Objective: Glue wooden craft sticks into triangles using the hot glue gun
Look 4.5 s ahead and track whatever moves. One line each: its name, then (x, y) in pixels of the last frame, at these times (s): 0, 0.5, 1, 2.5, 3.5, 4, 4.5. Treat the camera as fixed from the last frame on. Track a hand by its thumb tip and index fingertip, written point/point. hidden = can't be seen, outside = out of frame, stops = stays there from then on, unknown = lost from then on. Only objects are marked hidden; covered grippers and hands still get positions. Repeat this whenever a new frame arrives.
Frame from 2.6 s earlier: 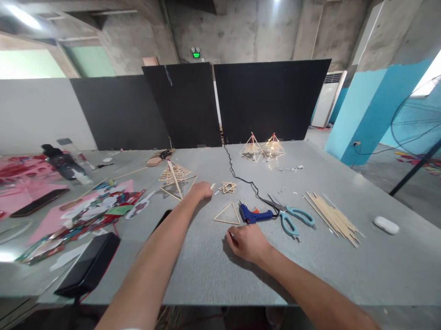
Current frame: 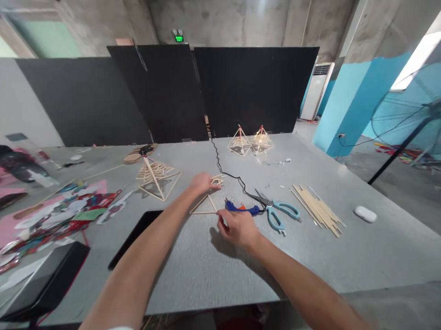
wooden craft stick: hidden hidden hidden (200, 237) (206, 237) (202, 238) (206, 230)
wooden craft stick: hidden hidden hidden (200, 239) (206, 239) (202, 241) (204, 247)
right hand: (220, 222)/(218, 218) (218, 224)/(216, 219) (218, 224)/(216, 220) (213, 240)/(216, 241) (212, 240)/(216, 236) (213, 243)/(217, 241) (218, 249)/(218, 248)

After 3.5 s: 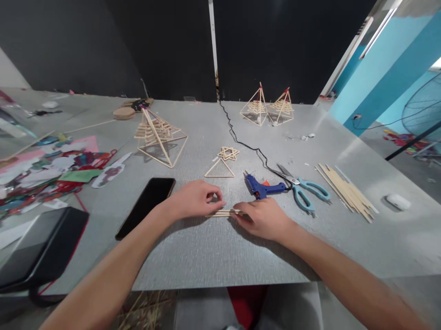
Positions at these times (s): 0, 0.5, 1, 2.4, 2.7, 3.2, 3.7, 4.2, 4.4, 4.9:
wooden craft stick: (226, 211) (221, 212) (226, 204) (223, 209) (222, 209) (219, 218) (218, 218) (218, 215) (218, 215) (220, 219)
wooden craft stick: (225, 215) (220, 217) (221, 223) (219, 234) (219, 234) (216, 241) (216, 241) (215, 242) (216, 237) (217, 242)
wooden craft stick: (225, 214) (220, 215) (224, 221) (224, 230) (225, 231) (223, 238) (222, 239) (221, 240) (222, 236) (222, 242)
left hand: (223, 204)/(218, 206) (218, 210)/(215, 212) (217, 206)/(216, 208) (219, 196)/(224, 192) (221, 208)/(218, 212) (216, 219)/(212, 223) (216, 220)/(213, 221) (213, 219)/(210, 222) (213, 221)/(211, 223) (213, 224)/(209, 230)
right hand: (234, 216)/(236, 211) (235, 218)/(236, 216) (240, 225)/(239, 223) (238, 231)/(235, 230) (239, 234)/(236, 232) (236, 239)/(232, 235) (234, 239)/(233, 237) (232, 241)/(232, 238) (233, 239)/(232, 236) (233, 244)/(232, 241)

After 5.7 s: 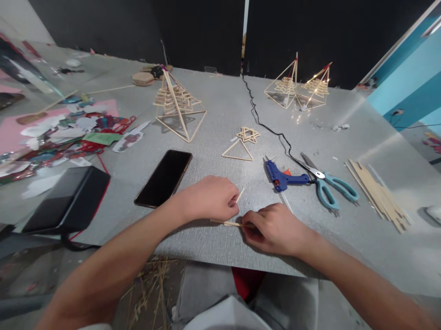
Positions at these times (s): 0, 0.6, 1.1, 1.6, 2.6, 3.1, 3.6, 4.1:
wooden craft stick: (236, 201) (237, 200) (237, 201) (238, 198) (240, 209) (240, 209) (240, 209) (238, 206)
wooden craft stick: (231, 224) (230, 223) (231, 223) (246, 225) stops
wooden craft stick: (236, 225) (235, 224) (236, 223) (248, 211) (269, 177) (264, 201) (258, 196) (255, 200)
left hand: (230, 206)/(225, 211) (230, 205)/(225, 210) (231, 204)/(225, 209) (235, 199)/(228, 205) (265, 181)/(243, 202) (272, 217)/(256, 224) (241, 187)/(226, 193) (241, 198)/(231, 201)
right hand: (247, 228)/(246, 225) (248, 229)/(246, 225) (246, 227)/(246, 224) (260, 208)/(260, 211) (290, 174)/(275, 176) (272, 185)/(265, 187) (258, 194)/(261, 196) (259, 200)/(263, 201)

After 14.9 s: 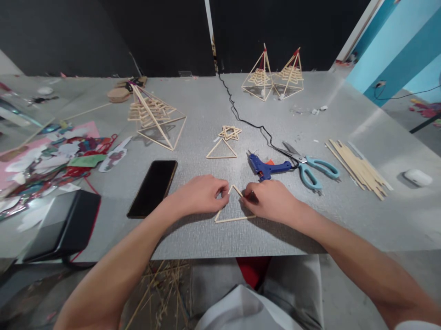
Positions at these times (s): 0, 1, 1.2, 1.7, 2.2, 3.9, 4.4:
blue hot glue gun: (267, 168) (267, 168) (267, 168) (267, 168) (265, 168) (291, 196) (311, 207)
left hand: (226, 196)/(221, 201) (226, 196)/(220, 201) (227, 196)/(221, 201) (228, 195)/(221, 201) (219, 167)/(211, 180) (200, 245)/(220, 229) (227, 253)/(251, 215)
right hand: (244, 199)/(249, 198) (244, 199)/(249, 198) (244, 198)/(249, 198) (243, 197)/(249, 198) (273, 179)/(264, 159) (287, 192)/(284, 186) (295, 193)/(293, 189)

